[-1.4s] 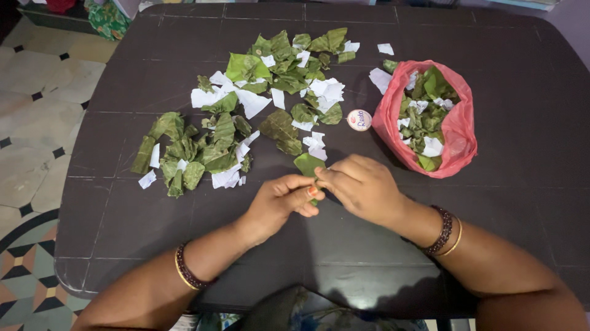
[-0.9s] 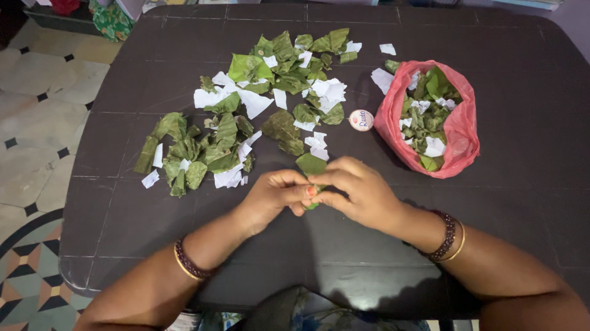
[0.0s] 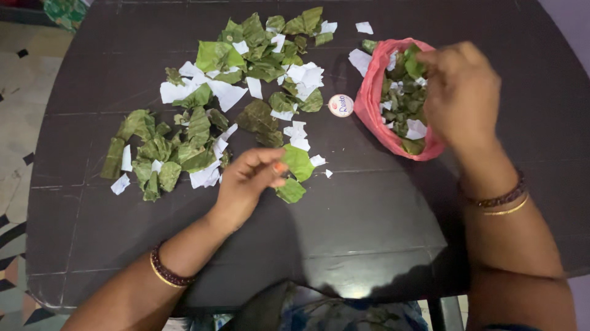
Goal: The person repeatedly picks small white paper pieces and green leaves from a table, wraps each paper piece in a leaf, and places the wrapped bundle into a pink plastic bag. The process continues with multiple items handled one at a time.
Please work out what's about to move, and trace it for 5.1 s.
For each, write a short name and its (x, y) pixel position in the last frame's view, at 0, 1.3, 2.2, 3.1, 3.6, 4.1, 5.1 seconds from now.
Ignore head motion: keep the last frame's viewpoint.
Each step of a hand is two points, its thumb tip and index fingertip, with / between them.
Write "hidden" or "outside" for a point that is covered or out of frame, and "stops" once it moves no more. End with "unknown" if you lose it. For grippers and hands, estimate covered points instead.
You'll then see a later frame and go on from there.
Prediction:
bright green leaf: (297, 162) (297, 176) (294, 181) (294, 177) (296, 177) (296, 180) (350, 119)
left hand: (275, 168)/(281, 153) (292, 180)/(294, 167) (291, 181)/(295, 177) (289, 181)/(287, 174) (286, 178)/(286, 173) (291, 179)/(295, 172) (292, 178)/(299, 165)
right hand: (438, 71)/(422, 63) (304, 180)/(310, 172) (303, 182)/(296, 165) (303, 182)/(295, 172) (306, 178)/(300, 172) (302, 178)/(295, 168) (354, 122)/(356, 114)

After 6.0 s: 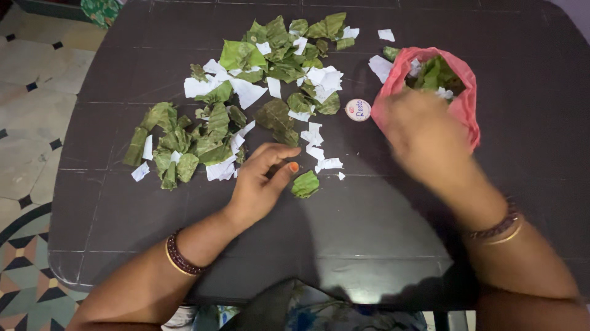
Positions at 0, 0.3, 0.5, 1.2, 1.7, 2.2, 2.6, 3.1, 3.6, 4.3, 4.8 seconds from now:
small green leaf piece: (305, 185) (305, 185) (305, 185) (303, 179) (278, 157) stops
small white paper scrap: (332, 164) (332, 164) (332, 164) (318, 170) (309, 174) (308, 179) (301, 179) (307, 179) (303, 179) (309, 184) (310, 194)
left hand: (294, 168)/(297, 152) (296, 172)/(301, 154) (297, 174)/(300, 158) (300, 184)/(307, 169) (290, 180)/(287, 171) (304, 183)/(303, 161) (302, 178)/(307, 182) (301, 176)/(306, 178) (303, 177)/(301, 176) (302, 179)/(306, 177) (302, 181)/(307, 182)
right hand: (389, 123)/(387, 108) (336, 165)/(308, 146) (342, 165)/(319, 153) (330, 183)/(313, 168) (321, 179)/(317, 167) (319, 176)/(317, 170) (314, 177)/(313, 174) (320, 175)/(321, 171) (318, 179)/(313, 176) (315, 182)/(316, 178) (313, 194)/(304, 180)

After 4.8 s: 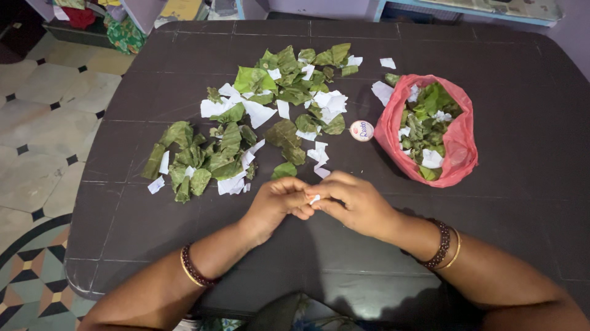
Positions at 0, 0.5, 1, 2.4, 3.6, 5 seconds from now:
creased white paper scrap: (318, 153) (318, 153) (318, 153) (318, 153) (315, 154) (319, 203)
left hand: (307, 193)/(312, 194) (313, 198)/(321, 197) (308, 193)/(314, 194) (311, 203)/(322, 186) (299, 186)/(303, 171) (310, 203)/(310, 205)
right hand: (318, 205)/(309, 191) (325, 197)/(323, 189) (321, 200)/(316, 189) (352, 178)/(340, 162) (318, 193)/(308, 156) (316, 212)/(313, 199)

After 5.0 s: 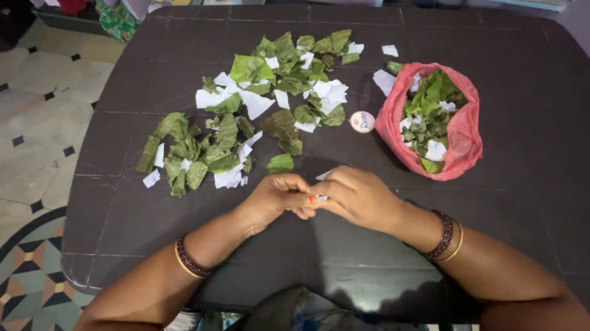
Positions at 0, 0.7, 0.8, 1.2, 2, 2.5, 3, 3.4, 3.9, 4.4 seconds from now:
creased white paper scrap: (320, 198) (307, 174) (306, 174) (312, 179) (306, 178) (303, 177) (312, 184) (307, 186) stops
tapered white paper scrap: (324, 176) (324, 176) (324, 176) (321, 177) (319, 192) hidden hidden hidden hidden hidden
left hand: (311, 197)/(311, 199) (300, 179)/(302, 166) (301, 179)/(302, 166) (305, 184)/(308, 176) (301, 183)/(303, 172) (306, 185)/(311, 173) (304, 184)/(304, 169) (308, 190)/(309, 179) (310, 191)/(315, 192) (310, 192)/(314, 187)
right hand: (317, 207)/(315, 194) (357, 188)/(356, 166) (353, 194)/(350, 168) (338, 184)/(329, 169) (335, 194)/(332, 188) (320, 189)/(314, 179) (330, 172)/(321, 160) (322, 194)/(316, 188) (324, 199)/(325, 193) (320, 195)/(318, 190)

